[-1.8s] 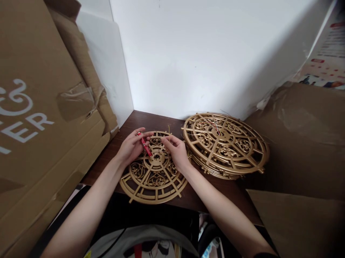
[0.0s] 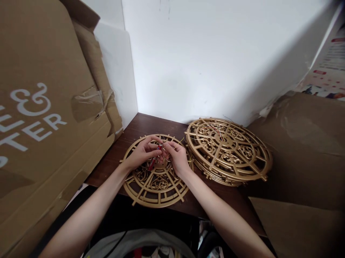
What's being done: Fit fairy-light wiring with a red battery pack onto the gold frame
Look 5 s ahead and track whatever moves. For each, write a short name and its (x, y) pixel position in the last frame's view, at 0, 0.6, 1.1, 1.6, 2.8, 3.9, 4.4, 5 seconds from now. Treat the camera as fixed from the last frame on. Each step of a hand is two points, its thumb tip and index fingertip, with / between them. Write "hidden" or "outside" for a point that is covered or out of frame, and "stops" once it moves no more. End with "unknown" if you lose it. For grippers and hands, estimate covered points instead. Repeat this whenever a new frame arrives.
red battery: (154, 159) (154, 160) (153, 158) (147, 148) stops
left hand: (163, 153)/(162, 144) (163, 153)/(162, 144) (161, 149)/(159, 143) (149, 135)/(145, 133) (145, 135)/(142, 134) (147, 135)/(144, 134) (148, 136)/(145, 135) (149, 137)/(145, 135)
right hand: (165, 144)/(163, 147) (164, 144)/(163, 148) (172, 140)/(165, 145) (166, 144)/(158, 150) (148, 163)/(149, 165) (149, 158)/(150, 160) (148, 160)/(151, 165) (153, 158)/(154, 165)

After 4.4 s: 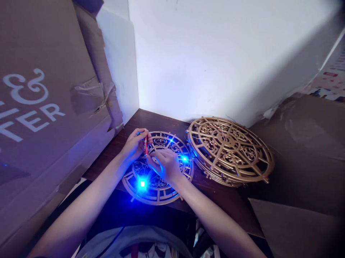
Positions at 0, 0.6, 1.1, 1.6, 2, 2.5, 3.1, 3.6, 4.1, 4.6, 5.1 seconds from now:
red battery: (146, 145) (146, 146) (145, 146) (146, 146) (146, 146) (148, 151) (151, 154) (149, 154) stops
left hand: (149, 132)/(146, 131) (150, 133)/(146, 131) (149, 134)/(146, 132) (150, 135)/(148, 132) (151, 135)/(148, 132) (158, 138)/(153, 137) (159, 140)/(154, 140) (158, 139)/(152, 138) stops
right hand: (148, 156)/(150, 162) (153, 155)/(154, 162) (144, 164)/(150, 169) (146, 159)/(151, 165) (146, 159)/(151, 165) (146, 161)/(152, 168) (147, 164)/(155, 172) (147, 163)/(153, 170) (151, 162)/(154, 167) stops

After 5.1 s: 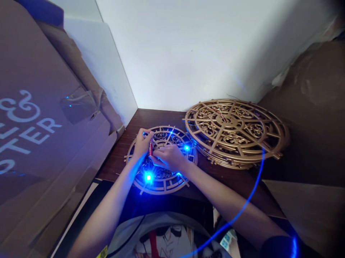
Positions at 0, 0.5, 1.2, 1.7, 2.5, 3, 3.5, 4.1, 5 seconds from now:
red battery: (150, 148) (152, 147) hidden hidden hidden (146, 153) (146, 155) (150, 164) (155, 167)
left hand: (154, 133)/(150, 134) (154, 133)/(151, 134) (167, 138)/(165, 132) (163, 142)/(167, 134) (165, 141)/(168, 133) (156, 133)/(154, 132) (154, 136)/(154, 130) (162, 151)/(162, 150) (160, 150)/(160, 151)
right hand: (150, 157)/(156, 159) (151, 157)/(157, 159) (153, 166)/(161, 168) (156, 167)/(165, 172) (157, 166)/(164, 170) (160, 147)/(161, 147) (168, 130)/(166, 139) (165, 139)/(162, 138) (163, 144)/(157, 134)

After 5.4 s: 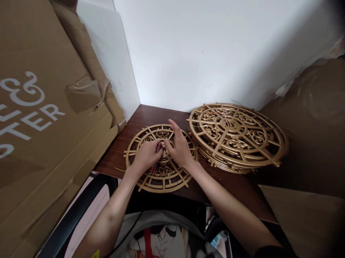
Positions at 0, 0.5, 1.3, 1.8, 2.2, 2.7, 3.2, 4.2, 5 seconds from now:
red battery: (154, 163) (156, 161) (156, 160) (155, 161) (155, 160) (154, 160) (153, 160) (152, 158) (148, 159)
left hand: (161, 148)/(162, 151) (161, 146)/(160, 149) (161, 147)/(161, 148) (161, 148)/(161, 149) (161, 147)/(160, 149) (159, 145)/(159, 147) (160, 146)/(160, 147) (158, 144)/(157, 146) (151, 139)/(149, 140)
right hand: (168, 140)/(168, 121) (164, 144)/(163, 146) (164, 145)/(163, 145) (165, 143)/(163, 144) (170, 138)/(168, 140) (162, 141)/(162, 142) (159, 143)/(160, 144) (158, 144)/(159, 144) (156, 143)/(158, 145)

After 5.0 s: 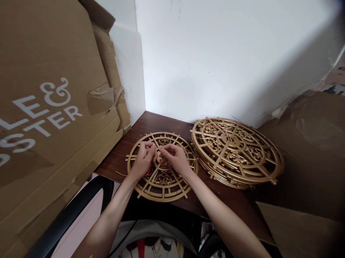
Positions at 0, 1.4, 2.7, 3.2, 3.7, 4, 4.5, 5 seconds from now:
red battery: (150, 165) (151, 166) (152, 144) (152, 145) (154, 147) (155, 145) (156, 147) (157, 147)
round ornate gold frame: (163, 161) (163, 161) (158, 149) stops
left hand: (156, 146)/(153, 147) (163, 148)/(160, 147) (162, 131)/(158, 133) (162, 133)/(158, 133) stops
right hand: (160, 150)/(161, 152) (163, 151)/(164, 148) (161, 135)/(162, 135) (153, 150)/(156, 145) (152, 156)/(158, 151) (153, 155)/(156, 149) (154, 154)/(154, 152) (156, 153)/(154, 153)

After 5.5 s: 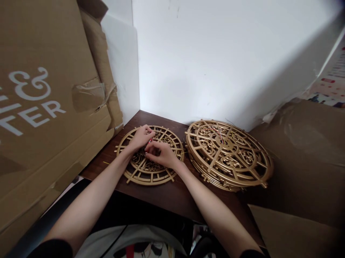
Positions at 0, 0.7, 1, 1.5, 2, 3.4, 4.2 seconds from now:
red battery: (149, 145) (144, 145) (144, 148) (144, 151) (146, 152) (144, 153) (144, 146)
left hand: (155, 134)/(152, 133) (155, 132)/(150, 133) (157, 134)/(153, 135) (160, 139)/(157, 138) (160, 141)/(158, 138) (159, 140)/(156, 138) (154, 133)/(150, 133)
right hand: (148, 154)/(147, 153) (156, 140)/(155, 139) (158, 139)/(156, 138) (158, 139)/(157, 139) (158, 139)/(156, 139) (157, 139)/(156, 140) (147, 150)/(147, 149)

